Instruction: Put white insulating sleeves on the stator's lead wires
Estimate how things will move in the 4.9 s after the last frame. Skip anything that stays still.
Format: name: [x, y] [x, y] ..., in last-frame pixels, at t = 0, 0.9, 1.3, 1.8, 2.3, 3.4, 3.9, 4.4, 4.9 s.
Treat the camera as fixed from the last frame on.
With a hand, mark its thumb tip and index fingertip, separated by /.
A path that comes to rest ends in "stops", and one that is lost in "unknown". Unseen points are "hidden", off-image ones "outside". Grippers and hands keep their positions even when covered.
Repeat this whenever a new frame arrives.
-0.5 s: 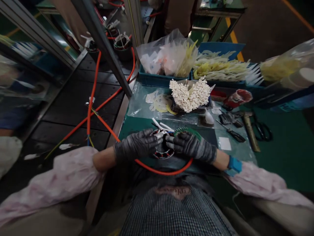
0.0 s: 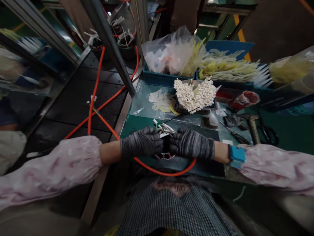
motor stator with orange cable and white-sleeved leads: [165, 146] [169, 146] [174, 149] [163, 143] [163, 145] [165, 145] [165, 144] [163, 143] [165, 147]
green curved circuit board: [191, 138] [189, 152] [194, 151] [203, 148] [180, 141] [182, 149] [193, 139] [160, 146] hidden
pale curved insulation piece: hidden hidden hidden hidden hidden [152, 105] [173, 153] hidden hidden
left hand: [155, 144]/[162, 150] [185, 148]/[190, 146] [185, 146]/[188, 137] [185, 151]/[184, 146] [150, 116]/[152, 115] [155, 106]/[153, 103] [166, 154]/[168, 151] [158, 165]/[162, 164] [165, 163]/[165, 134]
right hand: [168, 146]/[168, 144] [219, 165]/[215, 148] [190, 163]/[184, 158] [194, 152]/[198, 149] [174, 150]/[169, 146] [179, 155]/[178, 151] [196, 140]/[187, 143] [164, 153]/[158, 145] [164, 162]/[158, 157]

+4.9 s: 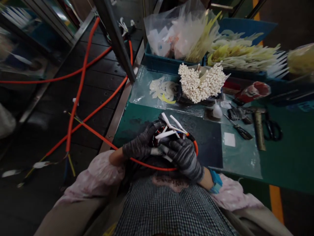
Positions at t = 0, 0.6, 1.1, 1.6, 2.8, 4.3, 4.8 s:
motor stator with orange cable and white-sleeved leads: [165, 136] [168, 143] [173, 144] [173, 145] [173, 144] [176, 144] [178, 143]
left hand: [164, 152]/[166, 122] [163, 155]/[166, 133] [165, 159]/[177, 139] [167, 161]/[178, 140] [176, 159]/[169, 141] [174, 158]/[175, 138] [175, 157]/[176, 137]
right hand: [163, 151]/[157, 145] [176, 163]/[167, 161] [175, 153]/[183, 134] [177, 155]/[184, 136] [177, 157]/[178, 144] [184, 160]/[178, 147] [184, 156]/[184, 138]

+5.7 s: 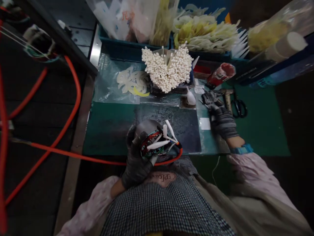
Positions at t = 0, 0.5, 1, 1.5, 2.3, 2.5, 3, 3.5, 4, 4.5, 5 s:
motor stator with orange cable and white-sleeved leads: [151, 139] [151, 141] [151, 142] [151, 142] [152, 141] [154, 140] [155, 139] [146, 126] stops
green curved circuit board: [156, 151] [152, 155] [149, 158] [148, 158] [153, 155] [155, 152] [155, 150] [139, 132] [153, 133] stops
black-handled screwdriver: [211, 111] [176, 155] [173, 158] [171, 160] [220, 121] [206, 114] stops
white cable tie: hidden hidden hidden hidden hidden hidden hidden hidden hidden [192, 64] [169, 136]
left hand: [151, 153]/[143, 133] [152, 154]/[144, 137] [153, 154]/[143, 138] [154, 154]/[143, 139] [153, 151]/[145, 134] [154, 151]/[146, 132] [153, 151]/[145, 129] [146, 134]/[143, 110] [148, 141]/[149, 137] [140, 142]/[151, 138] [153, 138]/[152, 137]
right hand: [213, 114]/[211, 108] [183, 162]/[170, 152] unknown

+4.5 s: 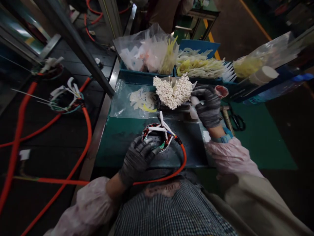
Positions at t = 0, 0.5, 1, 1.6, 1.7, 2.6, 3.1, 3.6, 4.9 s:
green curved circuit board: [162, 145] [162, 145] [162, 147] hidden hidden hidden [155, 148] [161, 144] [161, 140]
white cable tie: [193, 87] [176, 147] [160, 143] [164, 148] [163, 147] [159, 152] [165, 137] stops
left hand: [151, 153]/[161, 149] [162, 149]/[162, 148] [163, 151]/[162, 149] [163, 151]/[163, 149] [163, 152]/[162, 151] [165, 151]/[166, 146] [150, 151]/[156, 149] [149, 153]/[151, 149] [154, 151]/[148, 146]
right hand: [191, 96]/[192, 96] [189, 143]/[193, 145] [163, 150]/[161, 144] [163, 145]/[160, 144] [164, 143]/[161, 142] [158, 151]/[154, 149] [162, 135]/[161, 121] [157, 114]/[156, 104] [177, 169]/[167, 170]

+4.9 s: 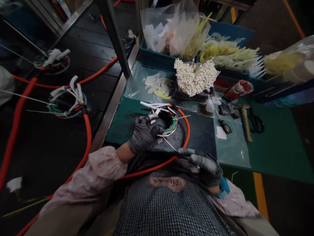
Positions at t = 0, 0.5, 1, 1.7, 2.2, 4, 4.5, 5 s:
motor stator with orange cable and white-sleeved leads: [164, 123] [164, 123] [163, 123] [164, 123] [164, 123] [163, 122] [163, 123] [168, 130]
green curved circuit board: [172, 128] [172, 128] hidden hidden hidden [168, 130] [170, 130] [174, 139]
white cable tie: [184, 117] [184, 117] [184, 117] [184, 117] [184, 117] [185, 116] [186, 124] [196, 136]
white cable tie: [171, 145] [170, 146] [164, 139] [166, 137] [167, 139] [166, 141] [162, 146] [174, 159]
small white glue bottle: [210, 106] [210, 106] [210, 106] [210, 106] [210, 106] [212, 103] [175, 142] [181, 152]
left hand: [163, 138]/[158, 131] [162, 138]/[161, 133] [162, 138]/[163, 134] [163, 138]/[163, 134] [162, 139]/[164, 135] [161, 115]/[163, 110] [160, 117]/[159, 112] [164, 137]/[166, 121]

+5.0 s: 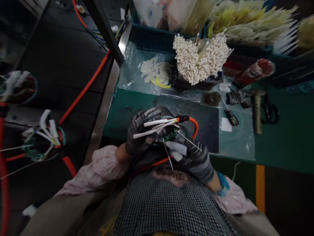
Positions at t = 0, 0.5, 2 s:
motor stator with orange cable and white-sleeved leads: [163, 127] [164, 127] [182, 115]
green curved circuit board: [169, 136] [170, 136] [189, 121]
white cable tie: [189, 141] [187, 133] [216, 120]
white cable tie: [169, 157] [171, 156] [193, 143]
small white glue bottle: [178, 147] [179, 145] [225, 97]
left hand: [158, 134]/[162, 116] [161, 138]/[167, 120] [193, 104]/[185, 103]
right hand: [173, 149]/[168, 141] [177, 144]/[171, 142] [226, 100]/[224, 94]

